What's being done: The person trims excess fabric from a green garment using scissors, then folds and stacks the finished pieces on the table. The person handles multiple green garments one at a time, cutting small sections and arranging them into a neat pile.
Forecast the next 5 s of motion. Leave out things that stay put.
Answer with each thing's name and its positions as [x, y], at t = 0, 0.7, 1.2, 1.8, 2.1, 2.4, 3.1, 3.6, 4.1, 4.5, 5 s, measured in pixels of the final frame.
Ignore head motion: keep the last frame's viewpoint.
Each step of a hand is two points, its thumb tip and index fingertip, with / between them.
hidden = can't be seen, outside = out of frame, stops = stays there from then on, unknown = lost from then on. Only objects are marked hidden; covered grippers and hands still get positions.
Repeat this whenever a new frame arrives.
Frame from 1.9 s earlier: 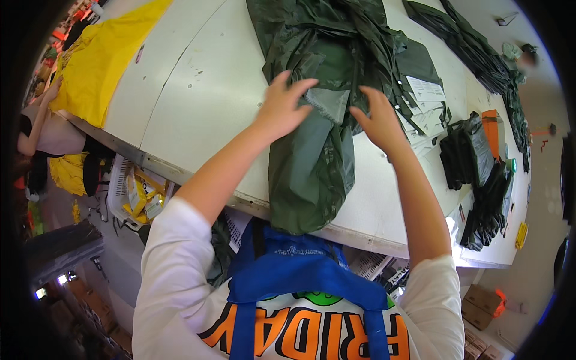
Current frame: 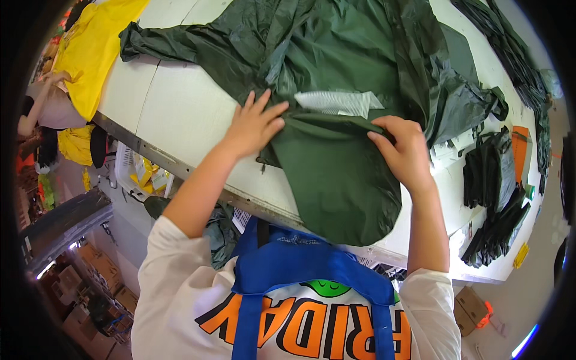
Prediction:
dark green hooded rain jacket: [337, 63] [348, 86] [345, 144] [340, 153] [355, 111] [347, 102] [359, 129] [358, 124] [357, 128] [363, 125] [364, 125]
left hand: [279, 125]/[282, 104] [304, 176]/[312, 168] [321, 232]/[330, 207] [327, 240]/[340, 209] [296, 224]/[309, 207] [303, 255]/[298, 227] [268, 208]/[258, 204] [271, 201]/[259, 198] [268, 216]/[265, 196] [347, 235]/[354, 216] [333, 234]/[346, 219]
right hand: [372, 142]/[375, 131] [367, 226]/[359, 218] [383, 268]/[362, 264] [326, 268]/[328, 242] [350, 237]/[377, 232] [415, 235]/[422, 232] [408, 226]/[422, 218] [330, 279]/[330, 268] [315, 242]/[329, 220] [343, 248]/[350, 238] [340, 243]/[347, 224]

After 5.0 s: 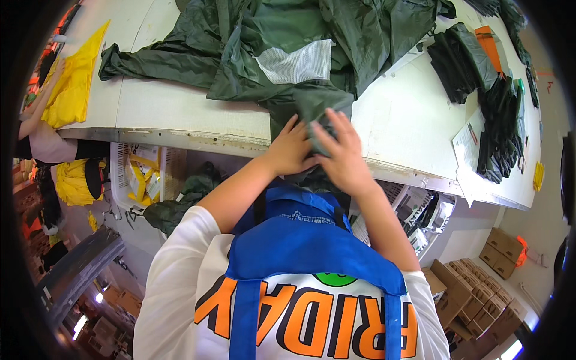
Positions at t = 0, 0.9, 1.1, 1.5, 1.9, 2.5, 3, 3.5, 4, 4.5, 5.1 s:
dark green hooded rain jacket: [297, 31] [297, 42] [297, 38] [296, 26] [288, 22] [298, 24] [298, 25] [294, 22] [293, 25] [294, 26] [295, 29]
left hand: [315, 157]/[323, 136] [305, 135]/[318, 117] [291, 116]/[294, 99] [308, 159]/[312, 152] [305, 144]/[303, 141] [315, 140]/[313, 128] [308, 135]/[310, 118] [311, 118]/[309, 109] [308, 111]/[305, 100] [296, 98]/[303, 87] [300, 112]/[295, 105]
right hand: [320, 155]/[317, 125] [327, 148]/[335, 142] [322, 136]/[341, 128] [332, 125]/[349, 112] [395, 65]/[401, 51] [324, 146]/[317, 133] [324, 130]/[322, 120] [356, 96]/[357, 92] [323, 119]/[325, 102] [339, 109]/[341, 98] [340, 114]/[346, 114]

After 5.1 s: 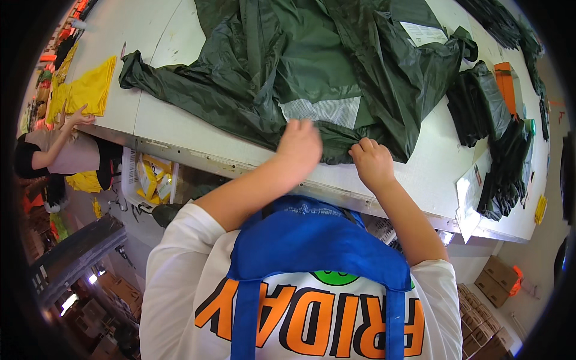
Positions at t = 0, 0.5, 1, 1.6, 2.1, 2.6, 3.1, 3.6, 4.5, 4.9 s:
dark green hooded rain jacket: [317, 63] [321, 67] [321, 67] [321, 71] [331, 70] [329, 83] [329, 84] [350, 87] [327, 102] [312, 97]
small thread snips: [478, 175] [478, 175] [478, 175] [478, 175] [478, 175] [474, 168] [399, 144] [440, 165] [431, 181] [435, 179]
left hand: [315, 149]/[311, 141] [348, 168]/[350, 165] [356, 166]/[355, 162] [360, 169]/[354, 168] [276, 165]/[266, 166] [332, 196]/[344, 180] [380, 158]/[378, 152] [383, 204]/[402, 174] [249, 145]/[234, 138] [242, 167]/[241, 148]
right hand: [352, 154]/[358, 155] [374, 170]/[373, 160] [375, 165]/[374, 158] [371, 173]/[375, 169] [390, 186]/[390, 183] [476, 172]/[483, 165] [390, 146]/[398, 133] [427, 165]/[414, 159] [422, 188]/[422, 186] [432, 179]/[435, 176]

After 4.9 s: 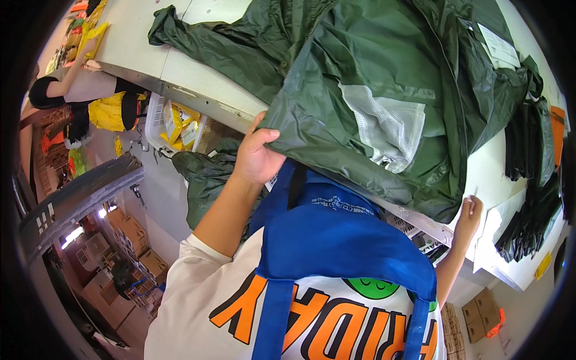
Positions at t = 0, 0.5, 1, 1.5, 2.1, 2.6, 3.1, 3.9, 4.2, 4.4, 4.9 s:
dark green hooded rain jacket: [373, 72] [363, 65] [357, 63] [295, 30] [293, 40] [304, 47] [343, 48] [329, 62] [329, 62] [357, 58] [315, 54]
small thread snips: [472, 202] [329, 100] [454, 150] [426, 143] [232, 121] [296, 150] [303, 139] [200, 154] [315, 124] [276, 121] [264, 91]
left hand: [275, 133]/[278, 112] [341, 169]/[332, 160] [186, 73]/[164, 70] [221, 86]/[178, 70] [204, 109]/[228, 81] [235, 141]/[218, 131] [212, 195]/[214, 186] [249, 197]/[246, 190] [253, 132]/[236, 92] [268, 63]/[261, 62] [261, 152]/[274, 122]
right hand: [469, 200]/[472, 198] [346, 112]/[356, 101] [453, 160]/[456, 152] [281, 57]/[271, 78] [333, 107]/[318, 94] [354, 127]/[345, 113] [354, 120]/[350, 102] [317, 135]/[322, 106] [350, 111]/[356, 101] [332, 111]/[331, 111] [338, 89]/[336, 58]

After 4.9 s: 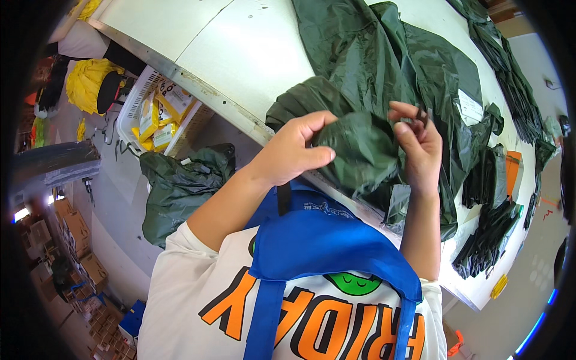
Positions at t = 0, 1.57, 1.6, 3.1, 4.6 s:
dark green hooded rain jacket: [392, 99] [396, 111] [396, 111] [403, 106] [403, 93]
small thread snips: [423, 118] [420, 175] [412, 171] [411, 177] [389, 147]
left hand: [332, 155]/[346, 135] [346, 172]/[357, 170] [345, 171]/[357, 170] [353, 172]/[370, 167] [330, 124]/[328, 109]
right hand: [395, 125]/[394, 104] [392, 189]/[406, 157] [395, 187]/[413, 155] [399, 188]/[416, 167] [362, 146]/[385, 153]

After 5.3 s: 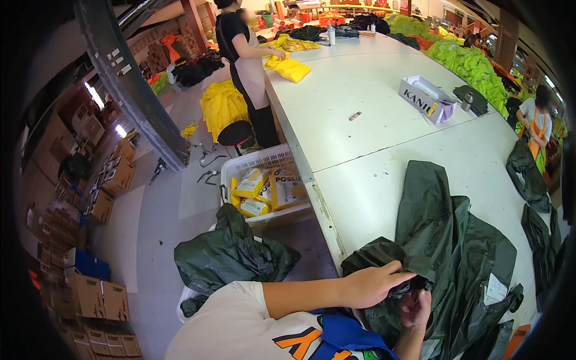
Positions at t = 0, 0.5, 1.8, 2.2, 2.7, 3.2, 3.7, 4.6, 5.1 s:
dark green hooded rain jacket: [445, 265] [443, 266] [448, 271] [447, 270] [436, 282] [432, 286] [422, 281] [439, 264] [436, 259]
small thread snips: hidden hidden [431, 301] [408, 304] [399, 306] [384, 329] [417, 341] [454, 296] [427, 234]
left hand: [386, 291]/[412, 275] [398, 304]/[408, 292] [396, 272]/[405, 246] [378, 266]/[385, 250] [301, 167]/[307, 162] [330, 129]/[331, 115] [369, 272]/[378, 270] [417, 221]/[421, 218] [400, 268]/[406, 266]
right hand: [423, 291]/[419, 281] [418, 279]/[419, 281] [412, 297]/[420, 293] [393, 304]/[400, 296] [396, 309]/[405, 300] [376, 336]/[388, 325] [409, 340]/[418, 337] [445, 296]/[445, 296] [417, 241]/[432, 225]

